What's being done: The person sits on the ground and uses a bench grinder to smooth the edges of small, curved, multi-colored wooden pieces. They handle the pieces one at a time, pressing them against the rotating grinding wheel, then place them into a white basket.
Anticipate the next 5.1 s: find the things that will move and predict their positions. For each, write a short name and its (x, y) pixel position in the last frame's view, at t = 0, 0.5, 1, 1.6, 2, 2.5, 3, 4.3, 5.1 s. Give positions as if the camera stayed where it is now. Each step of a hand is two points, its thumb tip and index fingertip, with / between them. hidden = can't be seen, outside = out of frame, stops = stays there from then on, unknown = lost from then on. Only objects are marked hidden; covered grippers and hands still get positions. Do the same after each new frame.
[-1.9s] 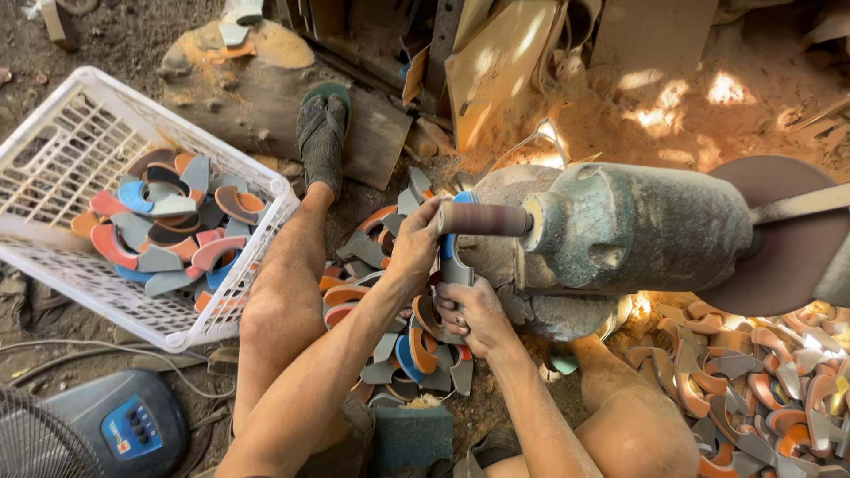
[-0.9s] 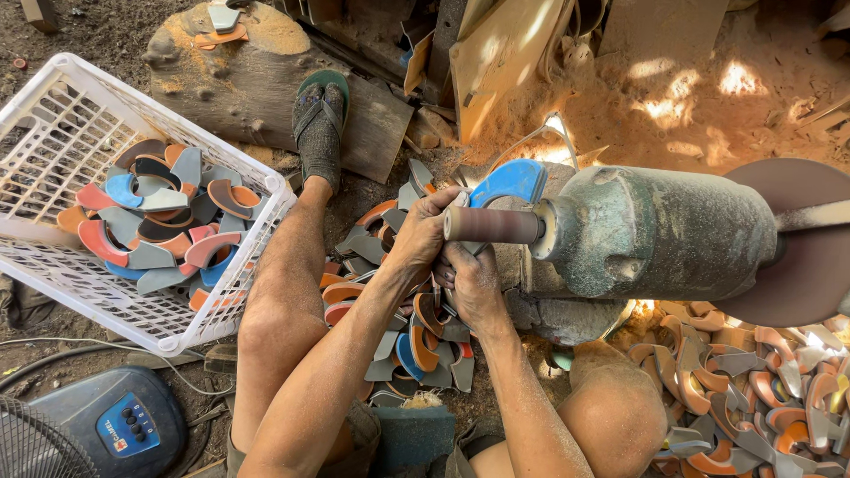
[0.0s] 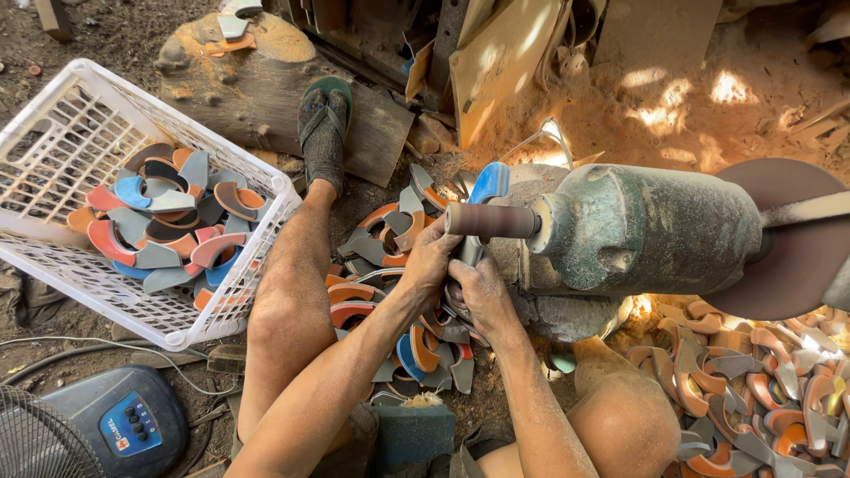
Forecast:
blue and grey curved wooden piece: (479, 206) (473, 204) (473, 205) (465, 250) (469, 275) (470, 241) (471, 241) (472, 237) (472, 285)
left hand: (465, 222)/(475, 221) (478, 213)/(481, 206) (476, 220)/(480, 216) (432, 238)/(444, 228) (444, 225)/(443, 205) (469, 210)/(472, 190) (468, 211)/(470, 189) (467, 190)/(478, 184) (467, 239)/(479, 231)
right hand: (451, 258)/(451, 255) (469, 246)/(470, 255) (467, 254)/(470, 257) (499, 265)/(474, 256) (449, 284)/(451, 287) (450, 258)/(451, 265) (452, 257)/(454, 268) (452, 250)/(456, 264) (451, 299)/(452, 311)

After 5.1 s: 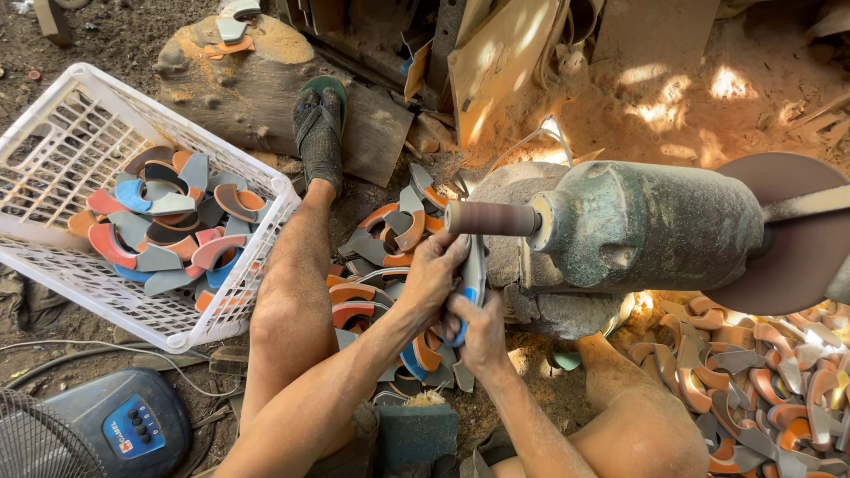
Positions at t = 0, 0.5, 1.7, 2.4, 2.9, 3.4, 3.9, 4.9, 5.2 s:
blue and grey curved wooden piece: (471, 285) (470, 246) (477, 238) (475, 302) (469, 264) (469, 248) (467, 284) (479, 283) (483, 256)
left hand: (467, 240)/(479, 231) (456, 187)/(462, 179) (473, 194)/(485, 186) (458, 231)/(470, 223) (462, 201)/(477, 193) (460, 175)/(477, 181) (465, 217)/(479, 213) (462, 223)/(485, 227) (471, 202)/(486, 195)
right hand: (451, 300)/(452, 312) (452, 241)/(452, 246) (465, 249)/(469, 270) (485, 264)/(470, 269) (474, 235)/(460, 243) (475, 217)/(456, 226) (474, 249)/(459, 261) (490, 241)/(475, 257) (491, 220)/(478, 229)

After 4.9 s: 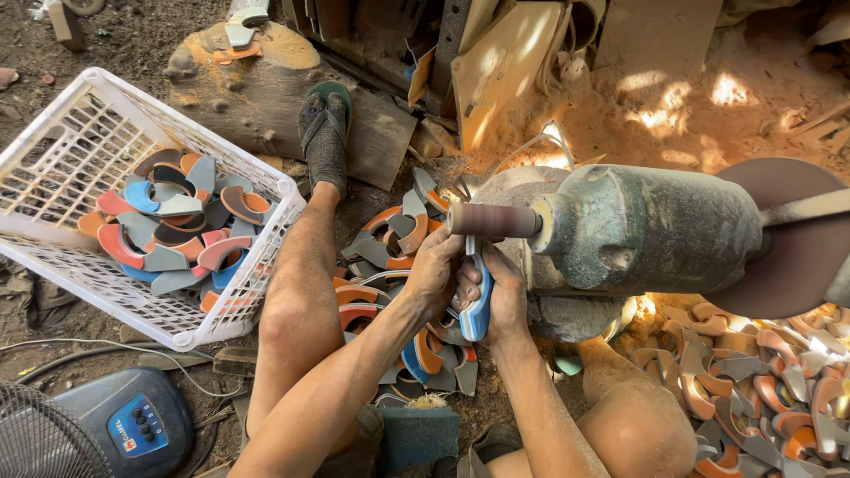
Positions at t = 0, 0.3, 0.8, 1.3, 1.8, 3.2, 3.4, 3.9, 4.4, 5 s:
blue and grey curved wooden piece: (479, 285) (484, 261) (483, 288) (468, 294) (465, 261) (254, 141) (199, 248) stops
orange and grey curved wooden piece: hidden hidden hidden hidden hidden (427, 321) (438, 312) (470, 265) (478, 276) (470, 266)
left hand: (464, 225)/(486, 230) (473, 205)/(488, 198) (467, 234)/(486, 227) (466, 243)/(473, 225) (460, 197)/(466, 187) (253, 153)/(238, 135) (307, 149)/(283, 135) (468, 254)/(461, 234) (477, 269)/(482, 245) (467, 244)/(478, 226)
right hand: (491, 243)/(477, 259) (493, 223)/(480, 231) (495, 252)/(476, 264) (476, 276)/(458, 285) (476, 227)/(457, 239) (428, 315)/(442, 299) (433, 331)/(447, 312) (461, 299)/(474, 269) (456, 292)/(459, 289) (447, 279)/(451, 271)

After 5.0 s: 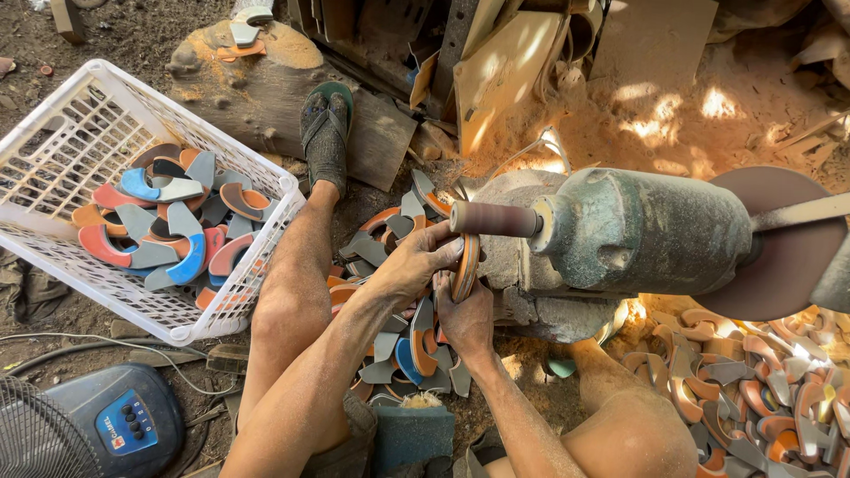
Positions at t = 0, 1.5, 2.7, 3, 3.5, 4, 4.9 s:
orange and grey curved wooden piece: (465, 268) (466, 209) (468, 262) (469, 269) (464, 272) (465, 254) (468, 216)
left hand: (463, 247)/(473, 230) (453, 171)/(467, 175) (460, 224)/(472, 218) (466, 234)/(476, 226) (469, 251)/(478, 240) (466, 227)/(469, 217) (457, 181)/(469, 186)
right hand: (441, 281)/(446, 274) (450, 245)/(447, 249) (453, 288)/(452, 296) (451, 292)/(450, 297) (427, 289)/(431, 292) (434, 285)/(430, 288) (444, 258)/(437, 268)

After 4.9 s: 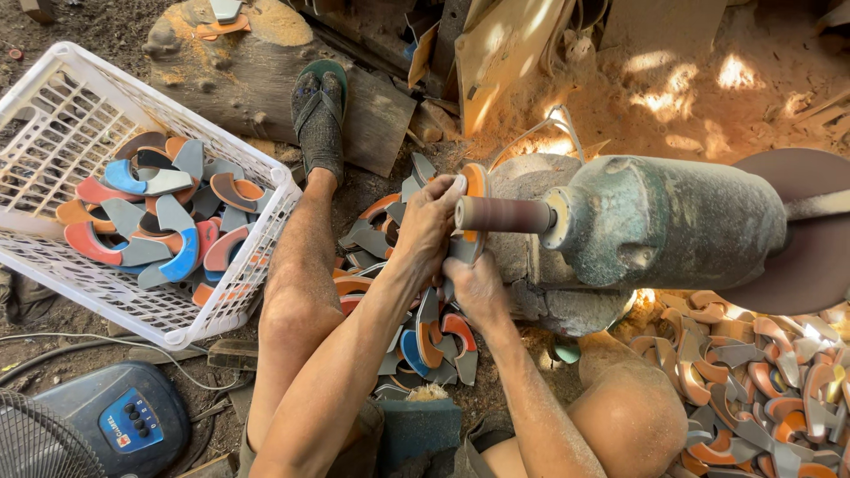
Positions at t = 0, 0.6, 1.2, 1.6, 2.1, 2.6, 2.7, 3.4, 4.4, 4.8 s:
orange and grey curved wooden piece: (473, 216) (468, 288) (467, 279) (466, 260) (462, 226) (464, 227) (465, 242) (480, 295) (489, 272) (479, 237)
left hand: (460, 179)/(473, 182) (470, 254)/(477, 244) (470, 241)/(474, 230) (456, 213)/(464, 210) (446, 171)/(453, 179) (449, 175)/(459, 181) (453, 189)/(462, 194) (464, 258)/(479, 240) (473, 216)/(486, 200) (462, 168)/(480, 169)
right hand: (447, 261)/(440, 273) (409, 309)/(408, 284) (403, 300)/(402, 279) (421, 296)/(416, 292) (433, 256)/(430, 259) (434, 260)/(427, 253) (432, 276)/(427, 270) (504, 316)/(482, 309) (509, 266)/(493, 281) (499, 238)/(480, 246)

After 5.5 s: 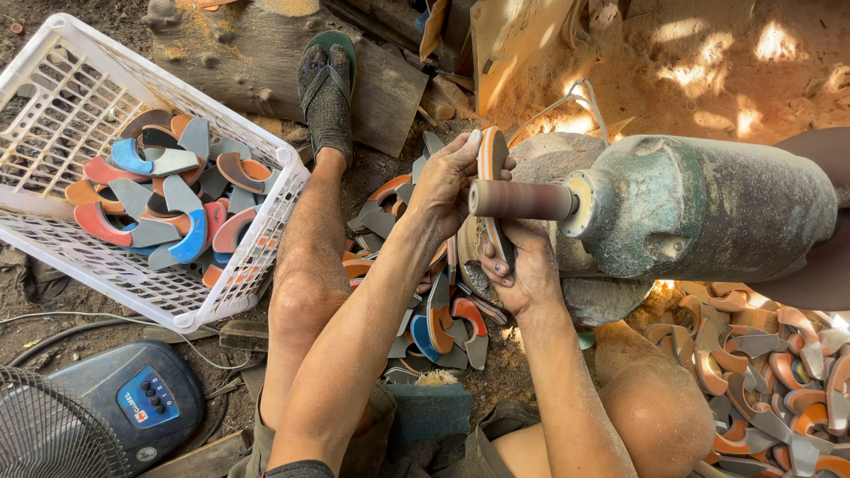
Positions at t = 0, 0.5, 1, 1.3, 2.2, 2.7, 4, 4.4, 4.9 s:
orange and grey curved wooden piece: (491, 206) (491, 223) (504, 262) (504, 270) (497, 218) (495, 223) (476, 280) (478, 265) (482, 269)
left hand: (472, 131)/(493, 133) (474, 154)/(489, 152) (483, 199)/(500, 188) (486, 231)/(504, 213) (483, 161)/(486, 157) (489, 173)/(490, 156) (467, 212)/(485, 209) (474, 190)/(488, 184) (471, 213)/(489, 208)
right hand: (507, 212)/(494, 222) (513, 225)/(491, 237) (525, 262)/(508, 276) (530, 284)/(517, 293) (503, 227)/(490, 236) (506, 231)/(487, 244) (489, 245)/(465, 262) (489, 219)/(467, 236) (492, 248)/(467, 261)

